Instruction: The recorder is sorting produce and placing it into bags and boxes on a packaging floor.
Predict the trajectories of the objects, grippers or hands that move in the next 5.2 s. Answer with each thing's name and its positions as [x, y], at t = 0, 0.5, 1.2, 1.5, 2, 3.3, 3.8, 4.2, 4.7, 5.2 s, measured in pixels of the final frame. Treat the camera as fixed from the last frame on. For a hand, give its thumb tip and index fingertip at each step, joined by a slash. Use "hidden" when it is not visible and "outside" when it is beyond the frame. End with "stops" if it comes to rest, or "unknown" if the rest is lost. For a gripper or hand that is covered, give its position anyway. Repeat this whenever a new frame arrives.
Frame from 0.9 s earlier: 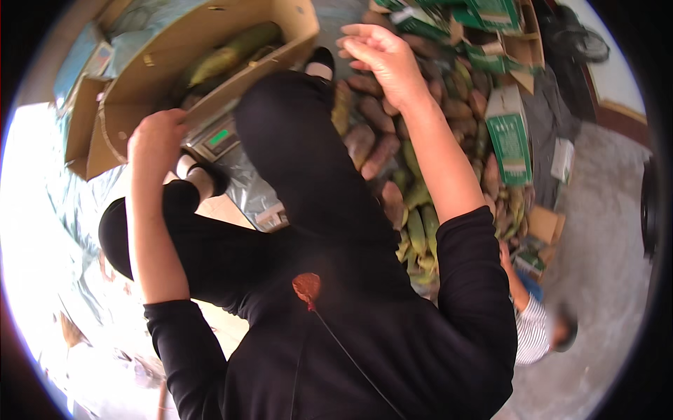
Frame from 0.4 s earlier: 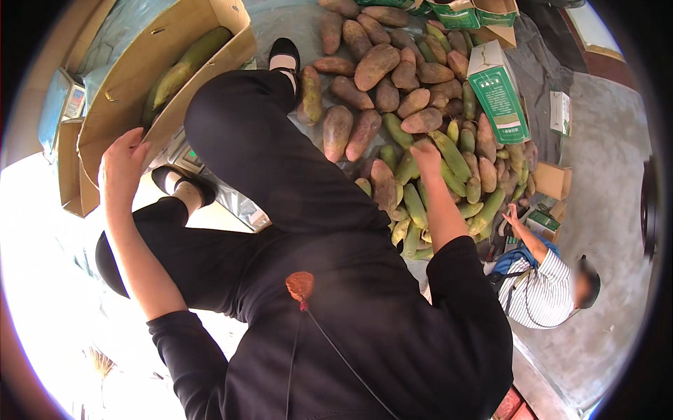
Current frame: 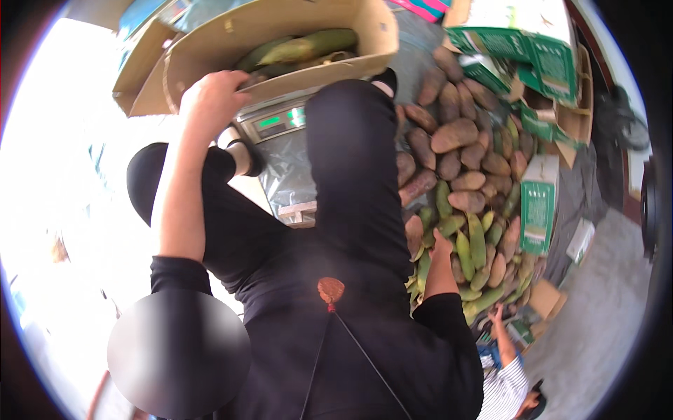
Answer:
green ear of corn in husk: [449, 226] [440, 224] [455, 90] outside [295, 69] hidden hidden hidden hidden hidden
green ear of corn in husk: [476, 240] [476, 240] [476, 240] [476, 240] [476, 240] [476, 240] [476, 240] [473, 228] [470, 230] [455, 235]
large open brown cardboard box: [279, 55] [267, 54] [266, 48] [263, 49] [266, 50] [284, 47] [281, 44] [282, 46] [271, 56] [259, 60]
left hand: [241, 96]/[239, 80] [243, 97]/[243, 81] [240, 99]/[245, 92] [239, 99]/[243, 93] [244, 103]/[247, 90] [242, 98]/[245, 80] [238, 96]/[242, 78] [238, 98]/[242, 80] [257, 94]/[255, 79] [253, 97]/[250, 80]
right hand: [433, 225]/[438, 230] [439, 228]/[438, 233] [458, 132]/[459, 100] [382, 36]/outside [426, 72]/[431, 51] [392, 204]/[394, 197] [436, 220]/[441, 216] [467, 233]/[472, 228] [470, 245]/[483, 240] [454, 236]/[458, 238]

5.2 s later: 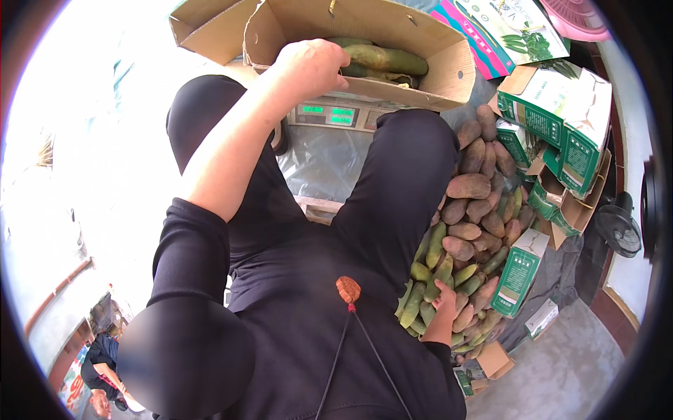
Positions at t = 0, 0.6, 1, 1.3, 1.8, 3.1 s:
green ear of corn in husk: [439, 279] [492, 191] [439, 41] [381, 74] stops
left hand: [336, 83]/[338, 66] [326, 82]/[327, 64] [327, 75]/[324, 62] [328, 68]/[322, 62] [337, 57]/[328, 53] [266, 33]/[262, 34]
right hand: [436, 280]/[438, 283] [484, 223]/[494, 201] [462, 90]/[475, 53] [468, 88]/[476, 70] [495, 64]/[496, 55] [458, 71]/[456, 66]

